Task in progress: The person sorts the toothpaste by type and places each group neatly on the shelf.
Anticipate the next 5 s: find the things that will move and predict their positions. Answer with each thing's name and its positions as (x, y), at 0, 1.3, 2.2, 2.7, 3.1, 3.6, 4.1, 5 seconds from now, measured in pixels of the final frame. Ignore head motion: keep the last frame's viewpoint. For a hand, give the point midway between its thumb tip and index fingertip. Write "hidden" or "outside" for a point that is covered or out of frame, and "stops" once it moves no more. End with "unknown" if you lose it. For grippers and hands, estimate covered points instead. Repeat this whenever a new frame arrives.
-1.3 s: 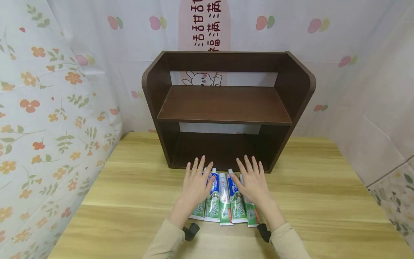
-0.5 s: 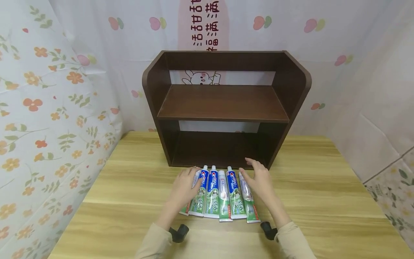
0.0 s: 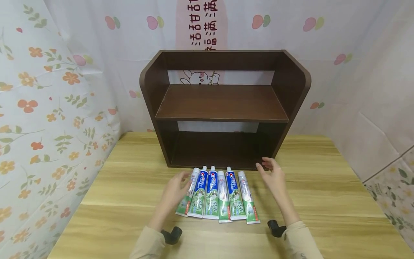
slim white and green toothpaste tube: (188, 194) (188, 194) (189, 193) (189, 192) (188, 192) (187, 190) (199, 182) (225, 169)
left hand: (193, 178) (191, 188) (192, 194) (191, 194) (190, 194) (189, 191) (201, 183) (227, 170)
right hand: (262, 162) (279, 147) stops

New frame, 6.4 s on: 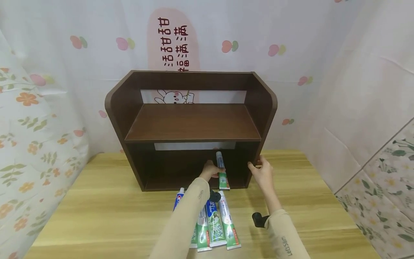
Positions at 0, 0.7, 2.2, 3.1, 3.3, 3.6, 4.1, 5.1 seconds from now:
blue and green Crest toothpaste tube: (178, 204) (178, 204) (178, 204) (178, 204) (178, 204) (172, 220) (172, 221) (173, 218)
left hand: (223, 168) (224, 167) (177, 188) (180, 210) (180, 212) (180, 217) (180, 217) (182, 210)

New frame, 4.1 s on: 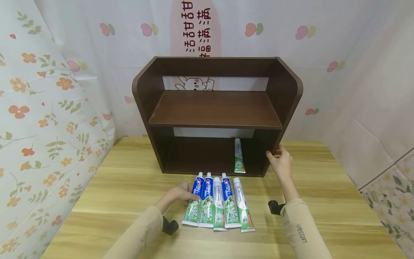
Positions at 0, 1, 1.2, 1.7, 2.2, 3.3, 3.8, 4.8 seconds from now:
blue and green Crest toothpaste tube: (195, 201) (197, 195) (199, 193) (210, 185) (221, 179) (248, 130) (255, 113) (251, 106)
left hand: (197, 201) (200, 194) (202, 192) (213, 184) (225, 177) (250, 126) (254, 105) (248, 98)

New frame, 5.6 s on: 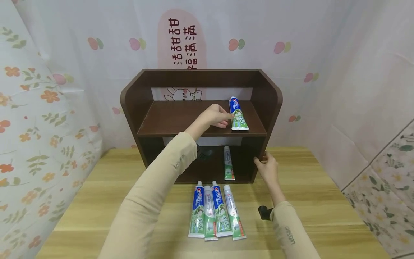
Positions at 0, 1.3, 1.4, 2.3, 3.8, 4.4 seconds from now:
left hand: (233, 116) (201, 180) (200, 183) (198, 203) (201, 210) (198, 209)

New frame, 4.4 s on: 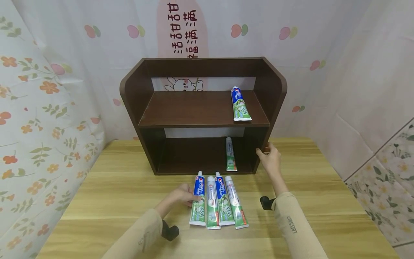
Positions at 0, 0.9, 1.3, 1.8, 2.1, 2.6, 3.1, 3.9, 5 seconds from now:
blue and green Crest toothpaste tube: (199, 199) (197, 190) (195, 184) (190, 176) (190, 172) (194, 155) (199, 132) (207, 108) (205, 107)
left hand: (200, 201) (199, 190) (196, 183) (191, 175) (191, 171) (195, 154) (200, 132) (205, 104) (202, 105)

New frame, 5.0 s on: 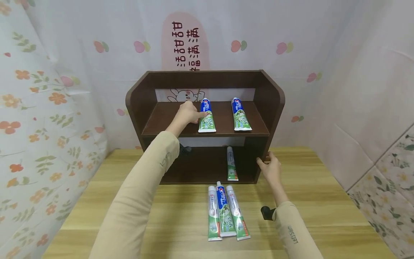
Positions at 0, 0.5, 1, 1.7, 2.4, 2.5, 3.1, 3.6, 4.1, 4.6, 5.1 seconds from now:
slim white and green toothpaste tube: (213, 213) (213, 213) (213, 213) (213, 213) (213, 213) (213, 213) (213, 213) (215, 212) (211, 206) (208, 193) hidden
left hand: (204, 114) (200, 119) (196, 132) (203, 167) (210, 195) (211, 198) (219, 212) (218, 214) (214, 209) (210, 193) unknown

